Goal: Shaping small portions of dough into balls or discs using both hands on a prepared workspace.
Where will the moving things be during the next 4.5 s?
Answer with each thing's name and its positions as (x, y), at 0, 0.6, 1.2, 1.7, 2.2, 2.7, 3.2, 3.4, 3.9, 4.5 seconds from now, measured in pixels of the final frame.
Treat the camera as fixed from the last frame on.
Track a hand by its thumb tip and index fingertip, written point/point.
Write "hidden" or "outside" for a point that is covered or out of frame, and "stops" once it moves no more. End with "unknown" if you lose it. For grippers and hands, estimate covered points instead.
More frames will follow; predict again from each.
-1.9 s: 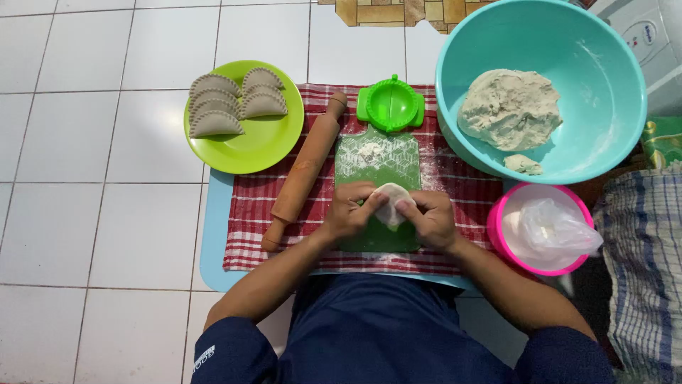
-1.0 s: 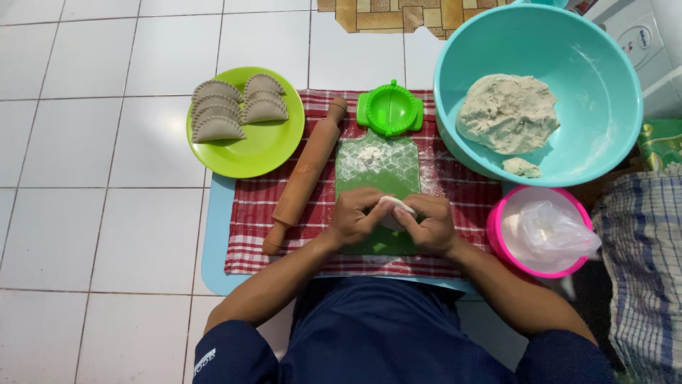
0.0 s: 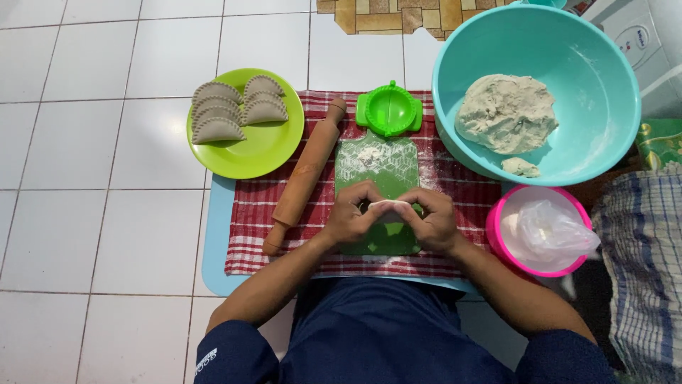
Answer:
small smooth white dough piece: (390, 210) (394, 199) (394, 203) (393, 208) (394, 196) (391, 199) (392, 200) (391, 199) (390, 198) (389, 194)
left hand: (390, 203)/(383, 208) (392, 207)/(386, 206) (388, 201)/(381, 212) (393, 209)/(387, 207) (391, 201)/(387, 185) (388, 206)/(386, 181) (396, 212)/(395, 186) (400, 223)/(393, 186) (388, 203)/(386, 189) (382, 187)/(389, 183)
right hand: (396, 203)/(395, 207) (399, 199)/(402, 202) (400, 204)/(404, 208) (398, 204)/(399, 212) (401, 194)/(401, 180) (402, 190)/(395, 176) (400, 191)/(399, 183) (400, 192)/(403, 181) (401, 194)/(400, 184) (388, 217)/(392, 203)

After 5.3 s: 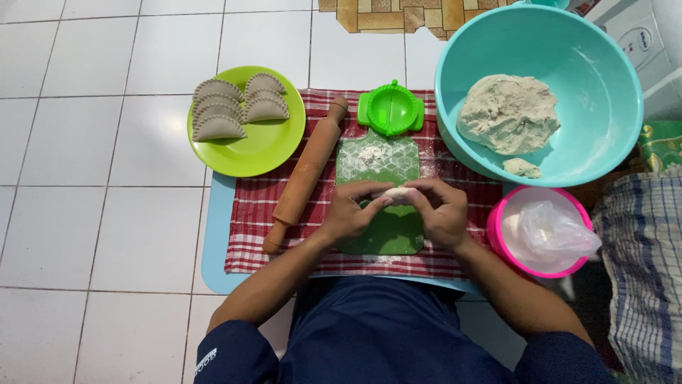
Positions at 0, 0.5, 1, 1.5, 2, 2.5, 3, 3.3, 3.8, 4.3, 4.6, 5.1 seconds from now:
small smooth white dough piece: (397, 195) (394, 194) (399, 207) (389, 207) (375, 198) (368, 195) (386, 215) (386, 214) (384, 210) (383, 210) (381, 208) (388, 205)
left hand: (389, 198)/(392, 184) (387, 197)/(386, 184) (384, 217)/(390, 191) (373, 205)/(399, 192) (384, 200)/(388, 191) (388, 200)/(383, 181) (396, 227)/(404, 190) (392, 228)/(400, 192) (396, 222)/(400, 186) (398, 221)/(404, 190) (398, 220)/(404, 190) (398, 212)/(399, 194)
right hand: (406, 190)/(405, 183) (397, 197)/(399, 184) (401, 205)/(402, 193) (393, 227)/(397, 210) (388, 223)/(391, 195) (389, 220)/(393, 192) (389, 223)/(382, 199) (388, 223)/(383, 206) (388, 216)/(386, 202) (391, 209)/(387, 203) (388, 213)/(386, 200) (387, 212)/(391, 195)

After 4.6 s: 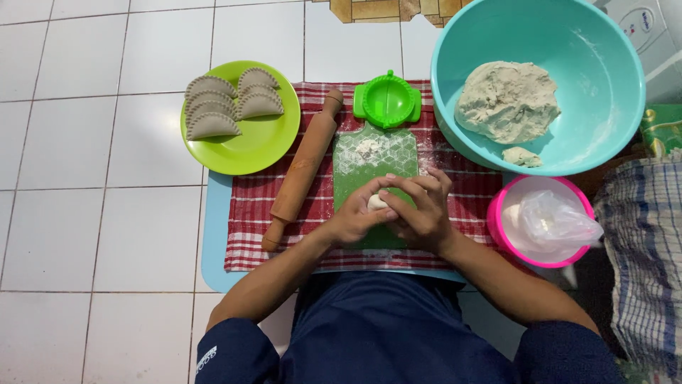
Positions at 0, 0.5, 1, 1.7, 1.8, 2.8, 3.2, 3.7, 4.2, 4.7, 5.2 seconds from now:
small smooth white dough piece: (377, 203) (384, 200) (392, 211) (394, 213) (396, 216) (393, 216) (391, 218) (395, 214) (390, 212) (380, 208) (388, 212)
left hand: (395, 214)/(400, 184) (394, 206)/(395, 188) (388, 198)/(392, 191) (392, 203)/(390, 198) (395, 209)/(390, 201) (398, 226)/(384, 205) (404, 229)/(396, 193) (404, 229)/(397, 190) (403, 226)/(393, 183) (394, 223)/(387, 176) (397, 220)/(398, 201)
right hand: (384, 208)/(381, 195) (383, 207)/(386, 190) (376, 219)/(383, 188) (375, 216)/(380, 190) (379, 210)/(378, 192) (380, 209)/(380, 193) (383, 224)/(378, 200) (389, 217)/(383, 194) (392, 221)/(386, 201) (374, 219)/(373, 201) (388, 214)/(383, 205)

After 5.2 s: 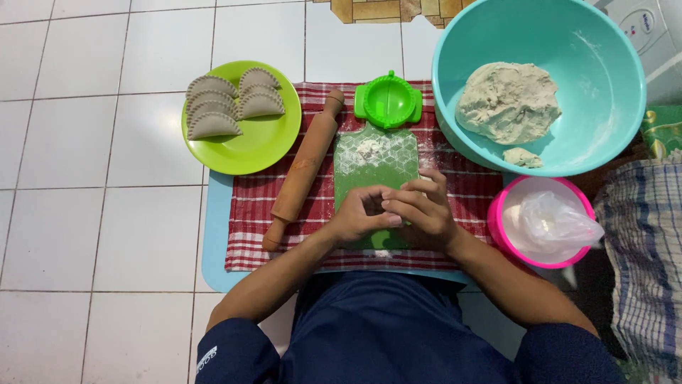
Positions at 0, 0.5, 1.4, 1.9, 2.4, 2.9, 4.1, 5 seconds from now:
small smooth white dough piece: (389, 212) (398, 217) (464, 218) (547, 219) (457, 202) (407, 193) hidden hidden
left hand: (398, 220)/(399, 202) (397, 214)/(401, 199) (394, 208)/(392, 194) (611, 204)/(569, 167) unknown
right hand: (389, 214)/(384, 205) (387, 214)/(387, 200) (385, 212)/(403, 177) (390, 214)/(406, 182) (389, 215)/(405, 183) (393, 202)/(430, 176) (387, 210)/(404, 175) (384, 209)/(396, 176)

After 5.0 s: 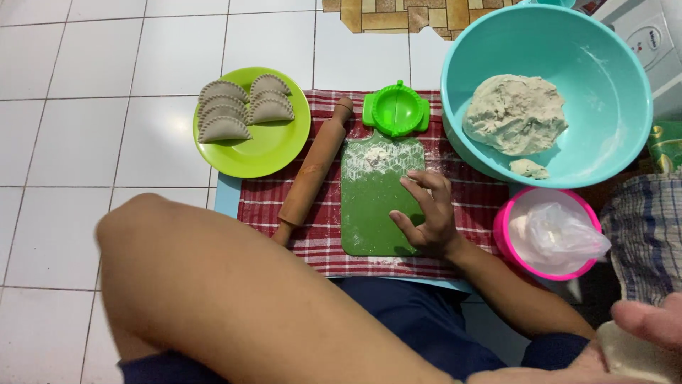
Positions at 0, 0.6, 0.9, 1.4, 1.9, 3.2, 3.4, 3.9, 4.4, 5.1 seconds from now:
small smooth white dough piece: hidden hidden (402, 195) (396, 203) (394, 207) (396, 212) (396, 213) (403, 212) (401, 235) (399, 233)
right hand: (390, 213)/(402, 181) (393, 211)/(402, 181) (396, 206)/(422, 178) (399, 218)/(401, 189) (393, 214)/(394, 193) (384, 208)/(386, 190) (389, 208)/(384, 193) (395, 212)/(393, 193) (400, 251)/(396, 221) (400, 248)/(395, 221)

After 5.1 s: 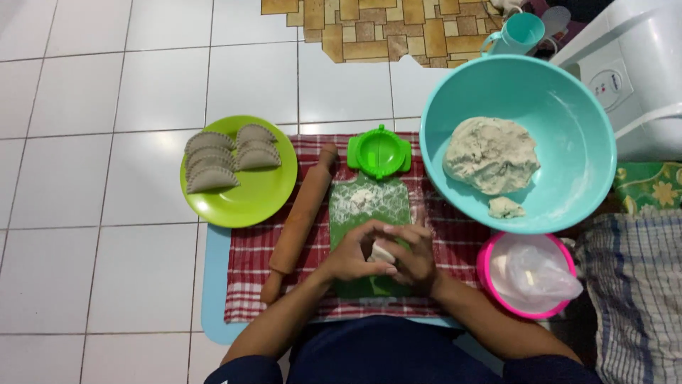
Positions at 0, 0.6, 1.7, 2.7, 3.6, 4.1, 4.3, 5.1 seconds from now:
small smooth white dough piece: (383, 253) (378, 215) (437, 163) (474, 151) (397, 148) (391, 157) (389, 173) (395, 177)
left hand: (391, 271)/(393, 230) (384, 223)/(386, 192) (436, 153)/(437, 142) (475, 149)/(480, 134) (401, 148)/(396, 132) (387, 150)/(388, 144) (391, 170)/(390, 159) (388, 174)/(389, 166)
right hand: (384, 269)/(378, 241) (377, 230)/(376, 205) (430, 176)/(444, 148) (474, 147)/(479, 131) (401, 149)/(405, 136) (387, 156)/(392, 148) (392, 169)/(394, 165) (386, 183)/(395, 174)

